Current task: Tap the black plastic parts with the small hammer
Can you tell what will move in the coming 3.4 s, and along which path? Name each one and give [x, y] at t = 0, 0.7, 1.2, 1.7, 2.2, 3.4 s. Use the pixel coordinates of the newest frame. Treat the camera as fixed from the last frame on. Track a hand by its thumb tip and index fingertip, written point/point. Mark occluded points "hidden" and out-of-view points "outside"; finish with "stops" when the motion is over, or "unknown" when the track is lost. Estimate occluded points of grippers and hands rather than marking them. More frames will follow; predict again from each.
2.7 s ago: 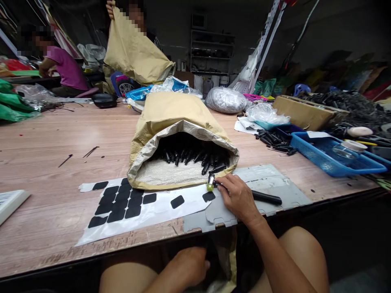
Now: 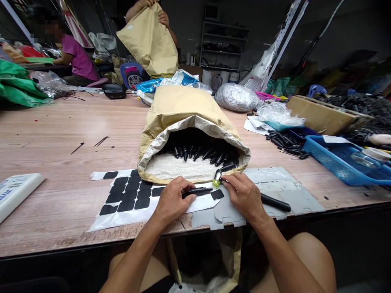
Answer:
small hammer with yellow face and black handle: [218, 178] [217, 178] [217, 179] [217, 183] [217, 181] [199, 191]
black plastic part: [228, 168] [228, 168] [228, 168] [228, 167] [206, 180] [192, 194]
left hand: [193, 195]/[195, 190] [205, 268]/[209, 261] unknown
right hand: [228, 181]/[221, 177] [227, 182]/[222, 177] [227, 183]/[222, 178] [228, 184]/[222, 180] [227, 184]/[222, 181] [213, 195]/[201, 188]

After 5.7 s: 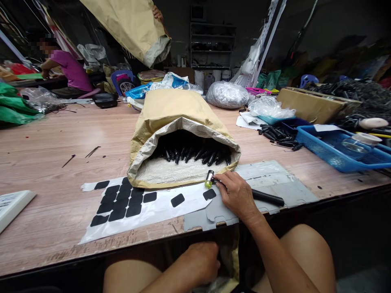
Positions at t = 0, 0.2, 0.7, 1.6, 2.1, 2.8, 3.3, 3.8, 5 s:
small hammer with yellow face and black handle: [210, 179] [209, 179] [209, 178] [209, 179] [200, 180] [194, 187] [210, 178] stops
black plastic part: hidden hidden [167, 158] [190, 191] [188, 193] [188, 194] [190, 191] [190, 190] hidden
left hand: [224, 271]/[222, 266] [213, 216]/[212, 224] [163, 156]/[168, 152] [189, 196]/[190, 187] [188, 196]/[189, 192] [187, 196]/[190, 191] [185, 193]/[188, 189] [185, 191]/[189, 190] [229, 277]/[231, 271]
right hand: [219, 182]/[214, 178] [219, 182]/[214, 178] [219, 182]/[214, 178] [219, 183]/[214, 178] [213, 186]/[203, 177] [208, 190]/[198, 183] [220, 181]/[214, 176] stops

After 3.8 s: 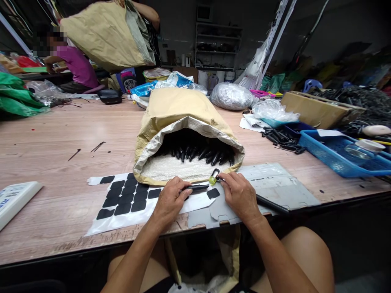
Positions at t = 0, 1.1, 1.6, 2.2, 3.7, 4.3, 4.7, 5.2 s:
black plastic part: hidden hidden [177, 155] [176, 169] [190, 193] stops
left hand: [190, 189]/[193, 188] [231, 274]/[233, 269] [177, 153]/[175, 158] [177, 176]/[175, 178] [193, 196]/[194, 191] stops

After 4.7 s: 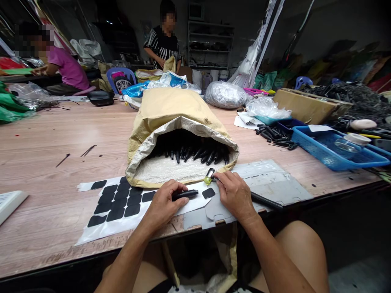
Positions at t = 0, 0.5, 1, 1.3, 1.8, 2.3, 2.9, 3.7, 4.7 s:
small hammer with yellow face and black handle: [210, 177] [210, 176] [201, 179] [200, 186] [205, 173] [208, 168] [207, 173] [205, 181] [197, 184]
right hand: [220, 181]/[214, 175] [220, 181]/[214, 175] [213, 186]/[205, 178] [211, 193]/[203, 186] [216, 189]/[203, 178] [219, 183]/[208, 173] [219, 182]/[209, 175] [217, 191]/[208, 182] [211, 195]/[198, 185]

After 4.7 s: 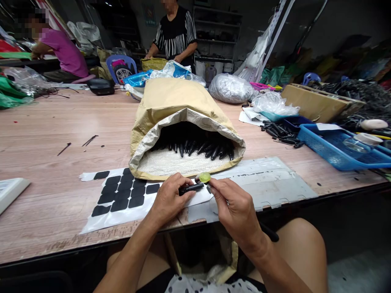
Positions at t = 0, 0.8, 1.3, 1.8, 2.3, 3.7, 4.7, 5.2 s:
small hammer with yellow face and black handle: [204, 178] [211, 174] [229, 169] stops
black plastic part: hidden hidden hidden hidden hidden hidden [181, 156] [191, 184]
left hand: [194, 190]/[194, 186] [191, 191]/[193, 186] [192, 188]/[194, 186] [191, 183]/[193, 186] [191, 186]/[194, 187] [231, 266]/[230, 266] [179, 162]/[177, 160] [190, 189]/[188, 182]
right hand: [218, 190]/[205, 179] [223, 185]/[213, 174] [239, 174]/[234, 168] stops

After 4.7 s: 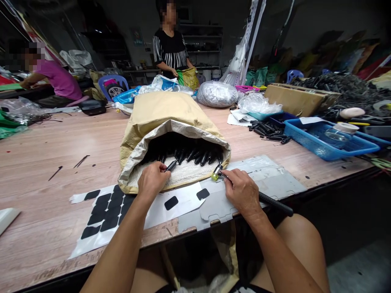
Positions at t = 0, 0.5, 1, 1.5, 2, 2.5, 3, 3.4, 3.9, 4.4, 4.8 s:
small hammer with yellow face and black handle: [217, 173] [217, 173] [217, 173] [184, 186] [188, 186] [207, 174] [212, 175] stops
black plastic part: [170, 167] [181, 193] [180, 195] [179, 197] [179, 197] [179, 197] [180, 194] [181, 195] hidden hidden hidden
left hand: [169, 173]/[167, 170] [180, 199]/[178, 192] [182, 197]/[180, 193] [180, 200]/[181, 195] [180, 201]/[182, 195] [179, 201]/[182, 195] [178, 195]/[182, 194] [179, 195]/[182, 197] unknown
right hand: [228, 178]/[222, 172] [228, 179]/[223, 172] [227, 178]/[222, 172] [196, 193]/[186, 185] [198, 198]/[188, 187] [216, 180]/[210, 173] [222, 178]/[217, 173] stops

